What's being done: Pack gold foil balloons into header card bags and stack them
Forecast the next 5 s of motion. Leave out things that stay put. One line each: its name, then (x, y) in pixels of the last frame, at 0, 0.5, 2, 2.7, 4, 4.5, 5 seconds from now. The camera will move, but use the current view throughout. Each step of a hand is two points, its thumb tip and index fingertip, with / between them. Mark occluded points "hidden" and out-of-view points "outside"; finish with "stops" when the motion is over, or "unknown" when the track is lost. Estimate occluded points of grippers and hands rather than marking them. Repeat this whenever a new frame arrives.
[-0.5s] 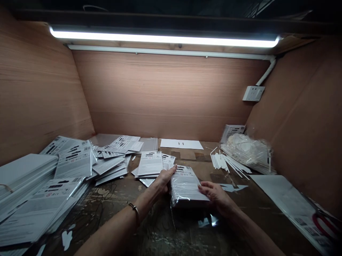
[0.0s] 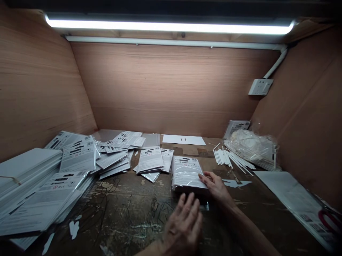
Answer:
left hand: (199, 226)/(203, 210) (205, 237)/(208, 220) (210, 241)/(215, 224) (204, 183)/(201, 168) (204, 184)/(202, 169) (197, 183)/(196, 172) (196, 184)/(195, 171)
right hand: (200, 173)/(201, 175) (186, 185)/(177, 177) (198, 179)/(194, 177) (215, 209)/(212, 205) unknown

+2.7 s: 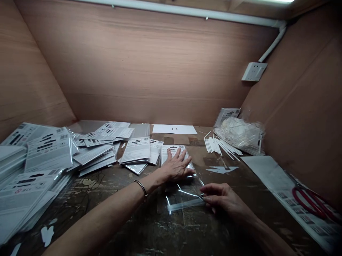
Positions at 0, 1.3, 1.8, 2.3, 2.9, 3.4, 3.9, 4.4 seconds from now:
left hand: (195, 173)/(192, 158) (194, 175)/(193, 159) (188, 174)/(186, 162) (187, 176)/(186, 162) (171, 156)/(177, 153) (162, 151)/(169, 161) (161, 157)/(165, 160) (161, 164)/(162, 166)

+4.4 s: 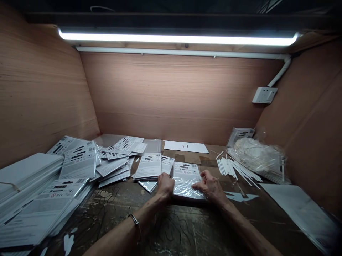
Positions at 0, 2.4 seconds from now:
left hand: (172, 182)/(173, 184) (179, 175)/(182, 182)
right hand: (194, 184)/(199, 177) (201, 187)/(209, 195)

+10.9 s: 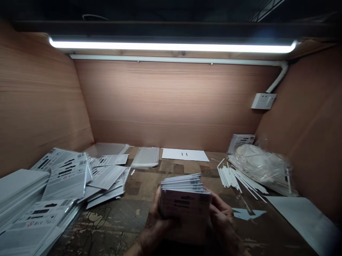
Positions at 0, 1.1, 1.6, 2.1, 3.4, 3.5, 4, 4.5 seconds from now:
stack of white header card packets: (185, 210) (172, 201) (180, 197) (178, 205) (166, 189) stops
left hand: (178, 220)/(166, 184) (162, 193)/(160, 186) (170, 207)/(170, 189) (178, 221)/(172, 190) (162, 200)/(162, 204) (162, 200)/(161, 205) (162, 200)/(162, 205) (162, 200)/(165, 192)
right hand: (206, 199)/(202, 188) (194, 194)/(194, 187) (191, 211)/(190, 181) unknown

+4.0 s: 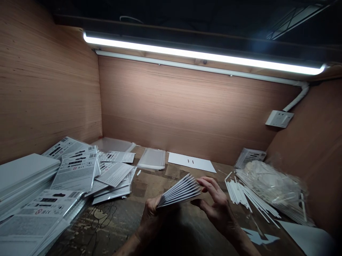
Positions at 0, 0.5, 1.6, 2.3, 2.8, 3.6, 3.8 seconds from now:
stack of white header card packets: (179, 197) (179, 199) (174, 192) (154, 193) (163, 183) (195, 215) (210, 212)
thin stack of white header card packets: hidden hidden hidden (186, 210) (158, 232) (161, 234) (161, 234)
left hand: (173, 207)/(174, 214) (174, 207)/(177, 199) (172, 206)/(173, 203) (149, 177)/(151, 178) (151, 166)/(153, 164) (193, 199)/(193, 198) (201, 200)/(193, 190)
right hand: (201, 198)/(196, 181) (198, 196)/(198, 186) (187, 191)/(188, 185) (192, 194)/(193, 196) (175, 205)/(177, 211) (211, 210)/(202, 200) (221, 208)/(217, 197)

